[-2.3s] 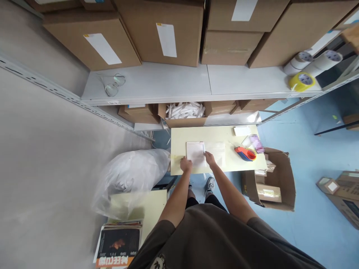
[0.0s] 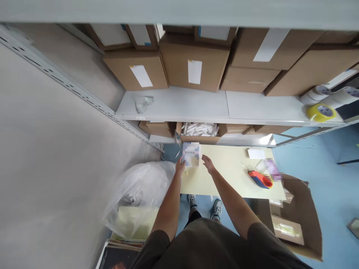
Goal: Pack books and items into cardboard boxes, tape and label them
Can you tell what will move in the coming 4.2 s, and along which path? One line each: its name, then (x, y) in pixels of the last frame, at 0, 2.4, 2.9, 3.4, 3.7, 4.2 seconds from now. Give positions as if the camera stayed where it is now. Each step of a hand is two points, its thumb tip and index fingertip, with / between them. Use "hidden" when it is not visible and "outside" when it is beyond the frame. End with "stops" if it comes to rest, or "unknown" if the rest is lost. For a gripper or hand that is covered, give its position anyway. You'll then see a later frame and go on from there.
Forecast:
right hand: (201, 157)/(201, 155) outside outside outside outside outside

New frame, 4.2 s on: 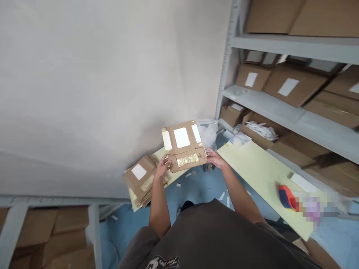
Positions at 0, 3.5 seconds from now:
small cardboard box with white labels: (184, 146) (262, 153)
left hand: (172, 161)/(167, 153) (257, 145)/(258, 142)
right hand: (205, 160)/(203, 150) (267, 160)/(271, 160)

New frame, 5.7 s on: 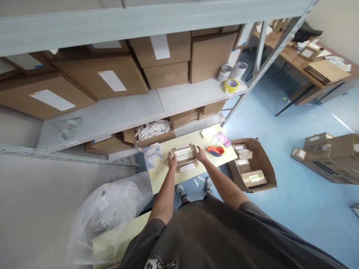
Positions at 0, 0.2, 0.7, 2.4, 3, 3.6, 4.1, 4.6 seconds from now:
small cardboard box with white labels: (185, 157) (187, 156) (188, 156) (188, 161) (189, 163) (192, 162) stops
orange and blue tape dispenser: (215, 150) (215, 150) (212, 150) (196, 155) (193, 155) (198, 155) stops
left hand: (175, 154)/(172, 152) (176, 154)/(173, 152) (177, 154)/(173, 153) (178, 155)/(174, 154) (175, 157)/(177, 160) (169, 162)/(172, 165) (173, 161)/(176, 163) (183, 158)/(178, 151)

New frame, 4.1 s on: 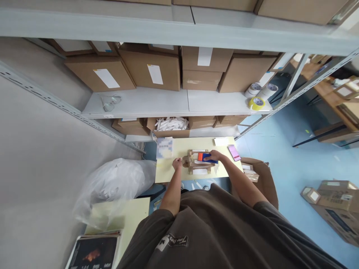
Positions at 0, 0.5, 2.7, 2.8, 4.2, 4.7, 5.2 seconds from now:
small cardboard box with white labels: (199, 162) (200, 161) (210, 159) (210, 157) (206, 157) (200, 152) (198, 149)
orange and blue tape dispenser: (206, 158) (207, 156) (221, 155) (233, 156) (224, 160) stops
left hand: (182, 156)/(183, 160) (191, 157)/(188, 149) (198, 164)/(198, 149) (198, 164)/(198, 149) (196, 149)/(194, 151) (192, 158)/(189, 153) (193, 162)/(186, 154)
right hand: (204, 160)/(208, 158) (204, 159)/(208, 158) (221, 160)/(225, 157) (222, 161)/(225, 158) (213, 151)/(213, 152) (206, 158)/(208, 152) unknown

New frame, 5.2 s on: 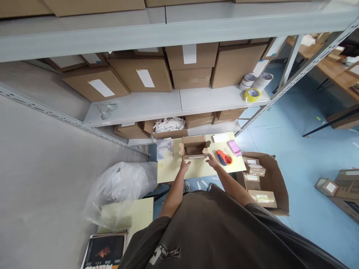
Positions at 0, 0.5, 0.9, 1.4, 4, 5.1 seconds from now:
small books with pale blue and white covers: (164, 149) (164, 149) (164, 149) (164, 149) (164, 141) (198, 137)
left hand: (192, 161)/(185, 154) (186, 150)/(186, 144) (192, 163)/(189, 154) (191, 161)/(191, 160) (153, 149)/(152, 148) (203, 154)/(199, 147)

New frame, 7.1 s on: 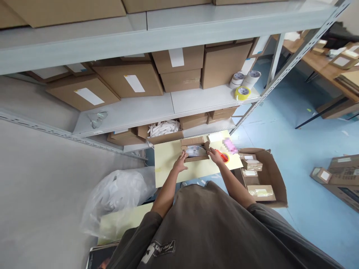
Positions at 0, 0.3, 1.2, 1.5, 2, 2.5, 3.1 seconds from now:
small cardboard box with white labels: (195, 150) (193, 150) (188, 156) stops
left hand: (188, 168)/(186, 153) (185, 158)/(186, 155) (181, 158)/(179, 147) (182, 157)/(181, 153) (179, 154)/(178, 151) (181, 151)/(176, 149) (180, 152)/(175, 149)

